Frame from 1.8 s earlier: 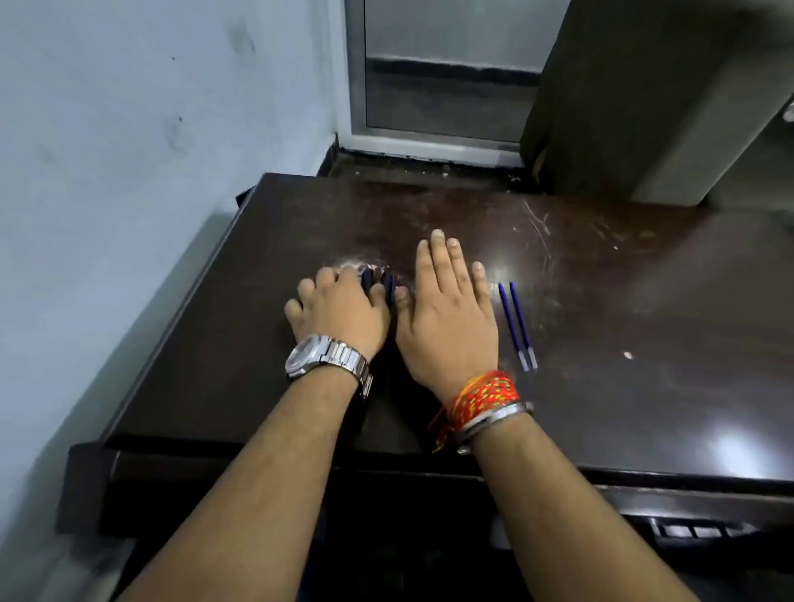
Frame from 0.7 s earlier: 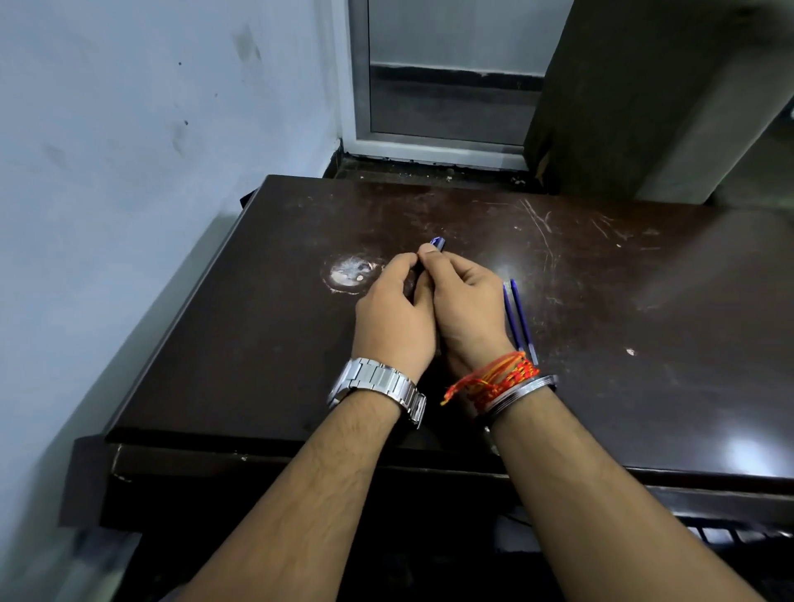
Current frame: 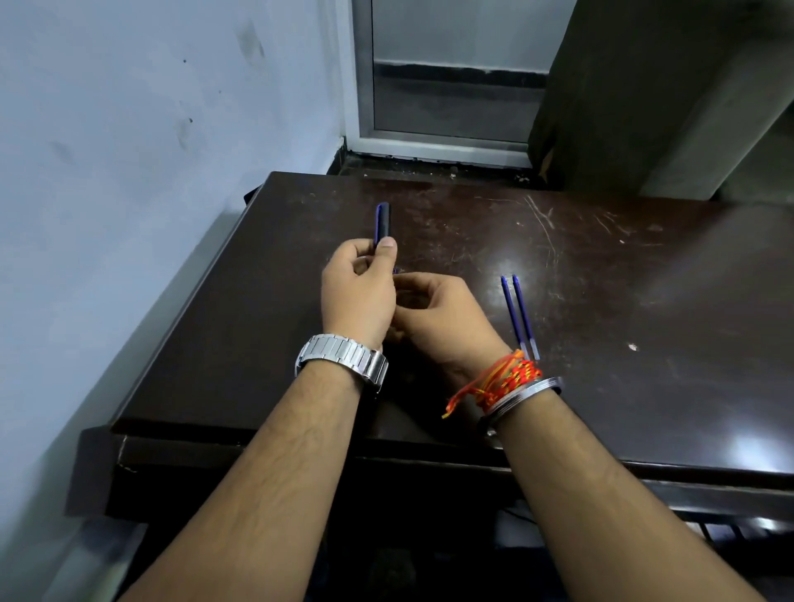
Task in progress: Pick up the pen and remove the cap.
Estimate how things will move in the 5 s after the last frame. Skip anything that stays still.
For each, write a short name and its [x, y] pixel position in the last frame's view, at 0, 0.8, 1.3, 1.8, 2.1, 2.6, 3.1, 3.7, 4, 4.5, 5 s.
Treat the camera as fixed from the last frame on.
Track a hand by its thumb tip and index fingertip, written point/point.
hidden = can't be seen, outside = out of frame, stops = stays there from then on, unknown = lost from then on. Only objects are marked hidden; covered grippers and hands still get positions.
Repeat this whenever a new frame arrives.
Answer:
black pen (barrel): [402, 297] [402, 320] [403, 302] [402, 296] [405, 298] [409, 301] [410, 308] stops
black pen cap with blue clip: [382, 223] [345, 276] [331, 290] stops
pen grip section with blue tip: hidden [402, 269] [413, 254] [406, 249] [407, 250] [416, 247] stops
left hand: [389, 237]/[388, 249] [363, 265]/[348, 283] [420, 265]/[427, 266] [415, 263]/[415, 260] [428, 265]/[425, 266] [427, 266]/[419, 259] [434, 271]/[408, 251] [430, 262]/[422, 260] [428, 262]/[424, 265] [435, 260]/[413, 252] [431, 272]/[422, 258]
right hand: [376, 309]/[373, 296] [391, 322]/[399, 316] [386, 307]/[374, 304] [382, 299]/[387, 313] [387, 302]/[392, 313] [394, 295]/[403, 311] [403, 295]/[408, 308] [397, 295]/[411, 309] stops

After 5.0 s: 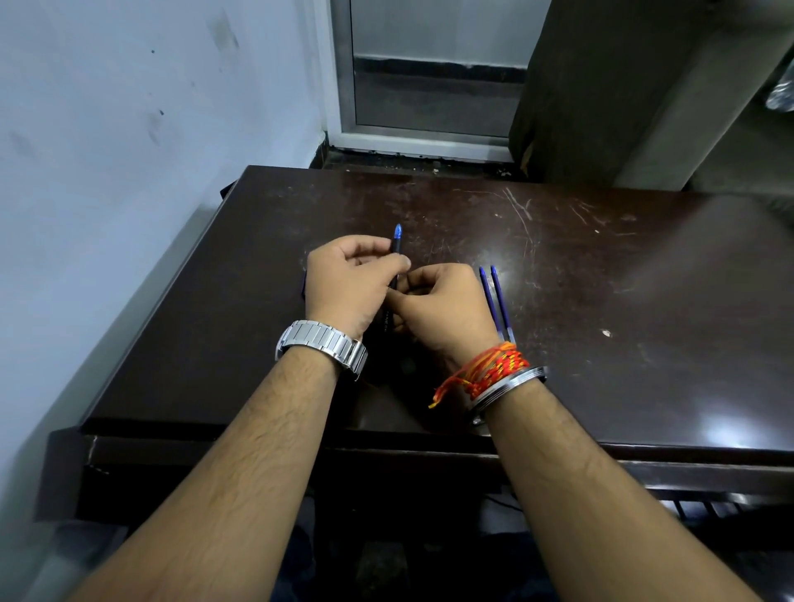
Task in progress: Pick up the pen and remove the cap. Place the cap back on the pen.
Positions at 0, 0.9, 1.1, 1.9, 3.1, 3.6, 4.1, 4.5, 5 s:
black pen (barrel): [390, 305] [392, 304] [391, 306] [387, 312] [386, 316] [386, 315] [381, 314] [385, 330] [386, 332]
pen grip section with blue tip: [396, 241] [395, 240] [393, 242] [376, 223] [303, 273] hidden hidden hidden hidden
blue ink refill: hidden hidden hidden [383, 267] [378, 265] [379, 275] [368, 250] [329, 282] [344, 279]
left hand: [408, 263]/[399, 250] [407, 259]/[401, 253] [413, 267]/[391, 250] [388, 234]/[376, 229] [303, 270]/[290, 282] [385, 248]/[396, 257] [369, 244]/[381, 249] [331, 256]/[335, 257] [352, 278]/[339, 279]
right hand: [377, 289]/[392, 304] [376, 288]/[396, 303] [384, 290]/[393, 304] [365, 298]/[392, 304] [365, 303]/[391, 308] [366, 303]/[388, 312] [363, 306]/[386, 316] [365, 319]/[389, 325] [364, 319]/[390, 324]

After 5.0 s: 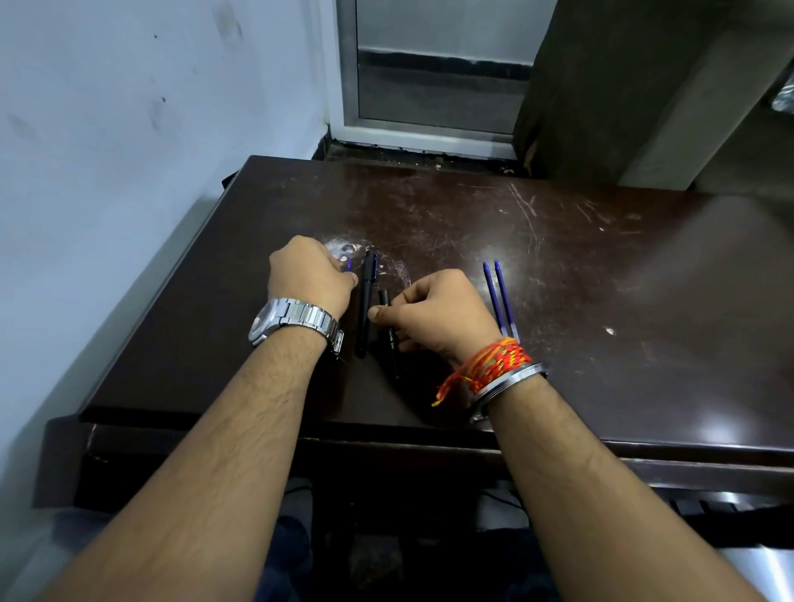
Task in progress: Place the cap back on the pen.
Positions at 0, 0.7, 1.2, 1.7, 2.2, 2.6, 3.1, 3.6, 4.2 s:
black pen (barrel): [390, 325] [409, 281] [409, 272] [411, 281] [418, 286] [439, 312] [442, 305] [422, 291] [293, 243]
blue ink refill: [495, 302] hidden hidden [488, 268] [473, 276] [488, 231] [472, 232] [434, 224] [300, 208]
left hand: [355, 270]/[342, 271] [394, 262]/[402, 259] [418, 295]/[418, 269] [421, 298]/[414, 268] [426, 301]/[418, 272] [439, 343]/[438, 313] [439, 337]/[442, 309] [415, 300]/[444, 279] [310, 260]/[311, 268]
right hand: [367, 311]/[393, 317] [392, 274]/[402, 295] [457, 265]/[463, 282] [480, 287]/[493, 289] [473, 280]/[482, 283] [501, 208]/[488, 235] [477, 212]/[468, 235] [433, 241]/[433, 250] [421, 253]/[423, 264]

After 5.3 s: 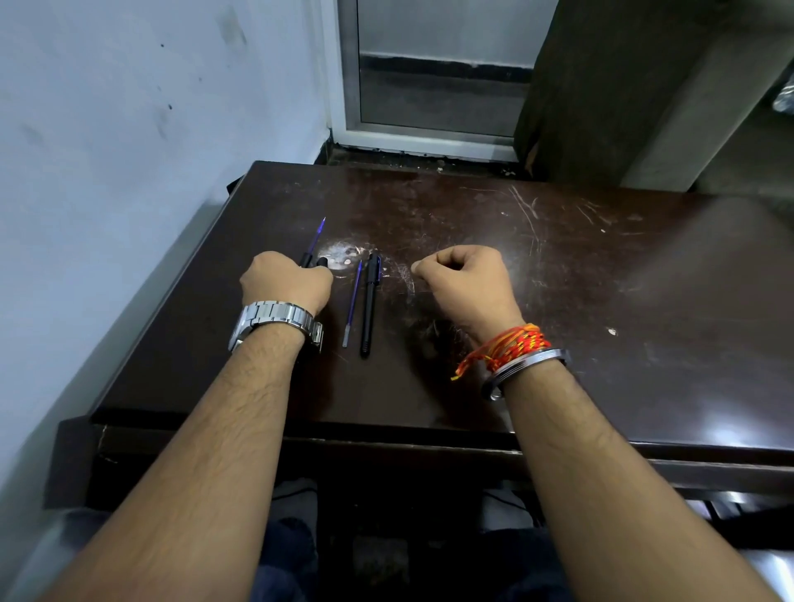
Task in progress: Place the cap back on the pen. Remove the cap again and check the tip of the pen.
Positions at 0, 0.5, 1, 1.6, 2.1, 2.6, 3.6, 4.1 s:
black pen (barrel): [306, 262] [393, 255] [427, 270] [425, 272] [423, 271] [422, 265] [428, 285] [430, 295]
pen grip section with blue tip: hidden [415, 252] [469, 223] [462, 219] [465, 221] [439, 232] [437, 226] [434, 227]
blue ink refill: [318, 235] [409, 218] [441, 244] [438, 247] [437, 253] hidden hidden hidden
left hand: [318, 268]/[302, 283] [407, 260]/[393, 294] [424, 270]/[443, 279] [421, 273]/[440, 283] [416, 273]/[438, 282] [421, 265]/[444, 275] [446, 265]/[420, 252] [441, 274]/[415, 254]
right hand: [417, 263]/[416, 276] [410, 240]/[409, 256] [483, 204]/[488, 192] [470, 204]/[475, 190] [475, 212]/[496, 187] [441, 222]/[461, 194] [423, 232]/[426, 235] [419, 239]/[422, 239]

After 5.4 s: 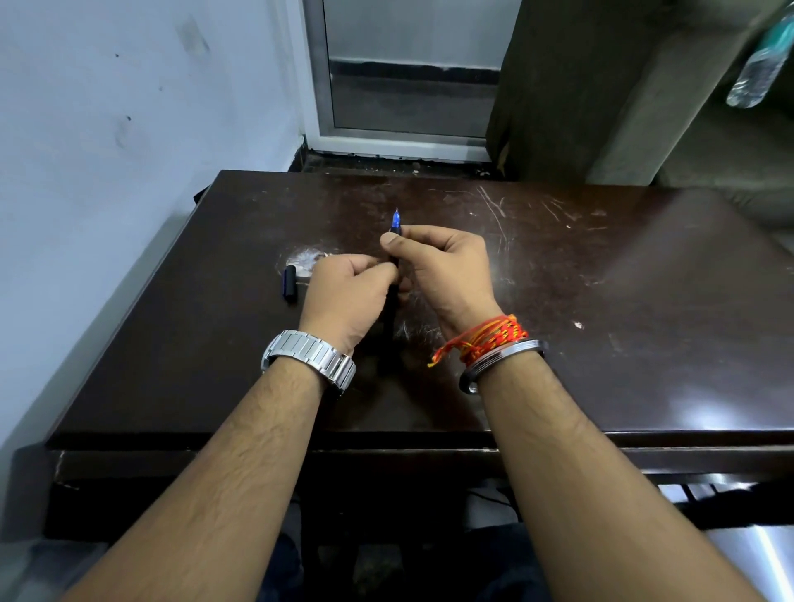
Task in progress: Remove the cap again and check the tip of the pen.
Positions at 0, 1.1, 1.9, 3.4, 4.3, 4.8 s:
black pen (barrel): [392, 292] [398, 302] [384, 325] [376, 290] [381, 294] [378, 299]
black pen cap with blue clip: [289, 283] [289, 274] [359, 223] [382, 231] [389, 236] [382, 245]
pen grip section with blue tip: [396, 228] [406, 237] [370, 276] hidden hidden hidden
left hand: [399, 273]/[408, 282] [295, 278]/[285, 289] [371, 232]/[380, 246] [377, 242]/[385, 238] [389, 274]/[400, 276] [389, 274]/[400, 275]
right hand: [380, 240]/[382, 246] [391, 239]/[399, 244] [353, 286]/[361, 284] [370, 289]/[383, 201] [381, 291]/[389, 202] [384, 284]/[378, 216]

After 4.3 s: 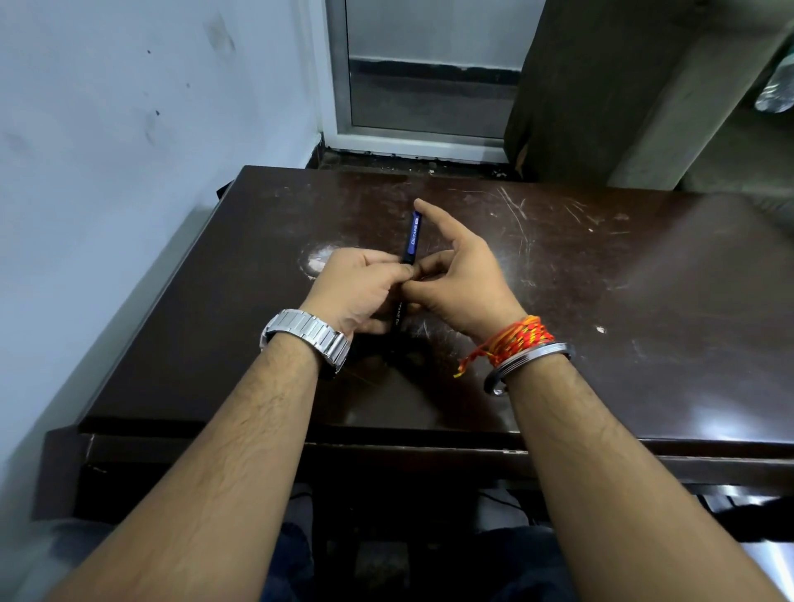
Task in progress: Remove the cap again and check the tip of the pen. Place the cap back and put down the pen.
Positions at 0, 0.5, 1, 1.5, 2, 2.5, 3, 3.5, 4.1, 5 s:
black pen (barrel): [403, 293] [399, 298] [430, 287] [474, 303] [477, 301] [481, 265] [482, 267] [482, 267] hidden hidden
black pen cap with blue clip: [413, 235] [406, 243] [433, 247] [472, 272] [477, 270] [482, 260] [482, 264] [482, 264] hidden hidden
black capped pen with blue clip: [360, 306] [360, 306] [360, 306] [360, 306] [360, 306] [360, 306] [360, 306] [360, 305] [404, 269] [426, 248]
left hand: [412, 273]/[423, 275] [411, 273]/[423, 274] [411, 260]/[407, 270] [409, 267]/[405, 276] [409, 263]/[406, 275] [309, 277]/[308, 280] [339, 291]/[325, 296] [351, 286]/[343, 294] [401, 275]/[392, 295] [421, 237]/[443, 252]
right hand: [403, 290]/[413, 201] [406, 282]/[402, 215] [416, 287]/[439, 273] [469, 288]/[487, 283] [464, 286]/[496, 283] [460, 283]/[471, 285] [483, 275]/[490, 284] [483, 278]/[484, 280] [413, 240]/[415, 272] [419, 217]/[405, 247]

